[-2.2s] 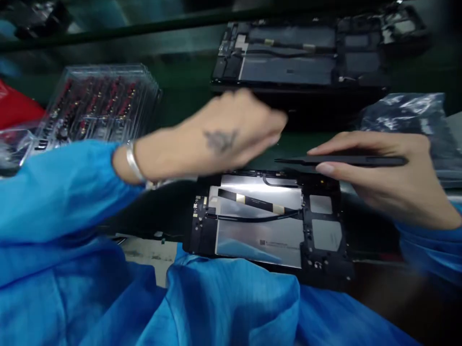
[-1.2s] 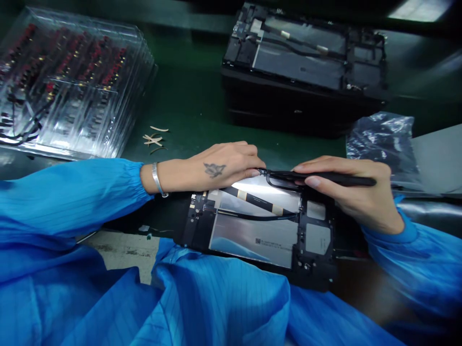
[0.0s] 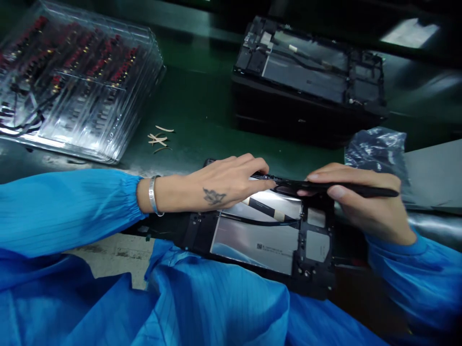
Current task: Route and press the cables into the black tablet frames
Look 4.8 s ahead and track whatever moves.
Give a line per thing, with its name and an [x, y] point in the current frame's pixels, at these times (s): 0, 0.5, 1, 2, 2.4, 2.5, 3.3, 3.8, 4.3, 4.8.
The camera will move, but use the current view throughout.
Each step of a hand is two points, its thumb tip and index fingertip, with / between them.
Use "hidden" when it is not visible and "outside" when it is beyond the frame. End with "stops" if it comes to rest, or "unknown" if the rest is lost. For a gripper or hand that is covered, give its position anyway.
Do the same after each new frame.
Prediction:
black tweezers: [338, 188] [327, 167] [324, 169] [327, 168] [325, 169] [326, 169] [333, 186] [330, 192] [337, 166] [338, 168]
black tablet frame with cables: [261, 232] [262, 226] [263, 227] [264, 228] [261, 227] [261, 228] [261, 228] [262, 228] [265, 223] [271, 220]
right hand: [322, 185]/[314, 178] [298, 166]/[296, 171] [295, 168]/[294, 174] [299, 170]/[295, 170] [295, 171]/[293, 172] [296, 170]/[293, 172] [297, 183]/[296, 178] [298, 185]/[297, 177] [309, 165]/[307, 163] [311, 167]/[307, 166]

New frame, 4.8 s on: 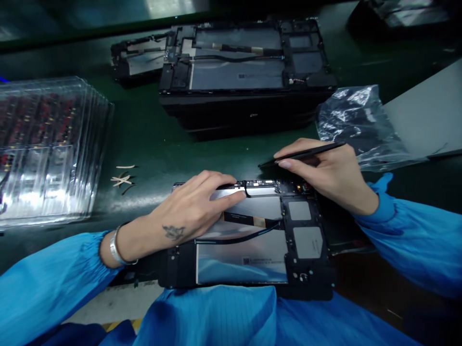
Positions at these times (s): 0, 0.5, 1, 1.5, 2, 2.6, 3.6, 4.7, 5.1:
black tweezers: [302, 155] [299, 156] [378, 134] [387, 131] hidden outside outside [449, 157] [455, 158]
black tablet frame with cables: [245, 234] [247, 233] [233, 236] [233, 233] [236, 226] [236, 220] [229, 234] stops
left hand: [224, 202]/[243, 193] [224, 201]/[244, 193] [219, 203]/[241, 193] [218, 202]/[245, 193] [219, 203]/[242, 191] [219, 200]/[240, 189] [280, 170]/[288, 165] [346, 170]/[349, 168] [343, 171]/[349, 167]
right hand: [276, 162]/[273, 160] [275, 160]/[274, 160] [393, 116]/[375, 133] [407, 111]/[390, 126] unknown

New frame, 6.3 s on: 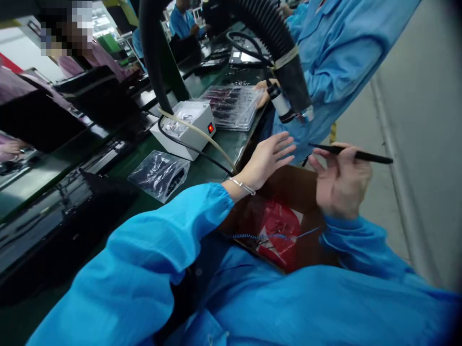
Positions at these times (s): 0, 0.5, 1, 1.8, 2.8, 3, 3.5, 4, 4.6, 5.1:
black tweezers: [352, 154] [319, 142] [245, 178] [83, 256] [87, 261] [85, 258] [90, 263] [93, 261] [81, 241] [103, 324]
black tablet frame with cables: [139, 327] [139, 327] [148, 297] [155, 300] [156, 294] [156, 295] [170, 292] [174, 290] [177, 284] [133, 269]
left hand: [282, 134]/[292, 135] [231, 171]/[243, 155] outside outside outside outside [78, 297]/[95, 276] [88, 300]/[110, 276] [108, 282]/[111, 285] [42, 298]/[49, 299]
right hand: [345, 147]/[335, 149] [282, 162]/[297, 157] unknown

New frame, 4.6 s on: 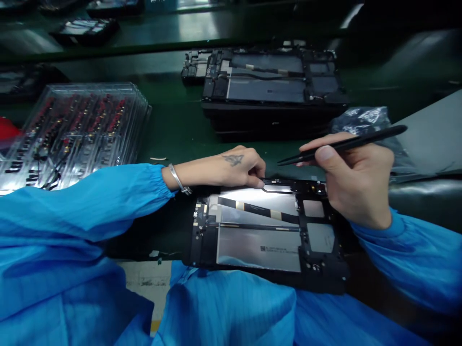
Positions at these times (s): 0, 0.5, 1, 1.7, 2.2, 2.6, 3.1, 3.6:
black tweezers: [342, 146] [303, 239] hidden [404, 180] [404, 179] [356, 233] [295, 299] [269, 268]
black tablet frame with cables: [266, 229] [270, 200] hidden [309, 177] [307, 179] [294, 211] [276, 258] [257, 234]
black foam sheet: hidden [239, 304] [239, 304] [239, 304] [239, 304] [239, 304] [239, 304] outside
left hand: [263, 183]/[257, 186] [266, 156]/[256, 158] unknown
right hand: [309, 147]/[302, 148] [294, 261]/[273, 257] unknown

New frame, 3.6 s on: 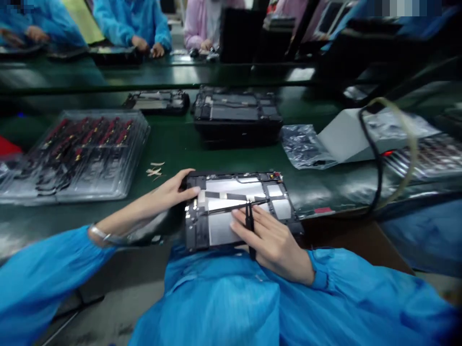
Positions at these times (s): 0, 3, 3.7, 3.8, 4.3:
black tweezers: [250, 229] [307, 149] [363, 167] stops
black tablet frame with cables: hidden hidden [220, 188] [219, 203] [229, 217]
right hand: [251, 234]/[233, 224] [290, 146]/[284, 128] [348, 163]/[344, 160] stops

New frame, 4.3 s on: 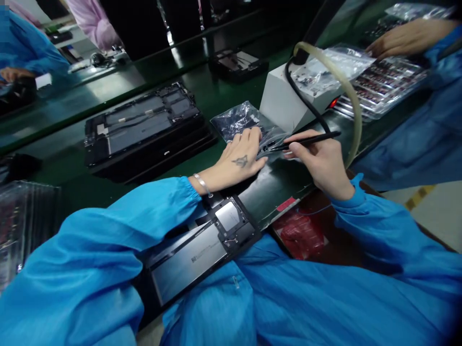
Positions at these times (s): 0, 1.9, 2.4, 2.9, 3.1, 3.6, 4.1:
black tweezers: [303, 141] outside outside [181, 173] [164, 184] [173, 180] [171, 181]
black tablet frame with cables: [195, 252] [195, 252] [195, 252] [209, 220] [210, 221] [215, 227] [214, 229]
left hand: [262, 157]/[261, 145] outside outside [160, 215]/[169, 205] [160, 213]/[173, 203] stops
right hand: [288, 144]/[285, 142] outside outside [167, 192]/[169, 188] [152, 198]/[162, 195] [164, 194]/[169, 193] [162, 194]/[168, 191]

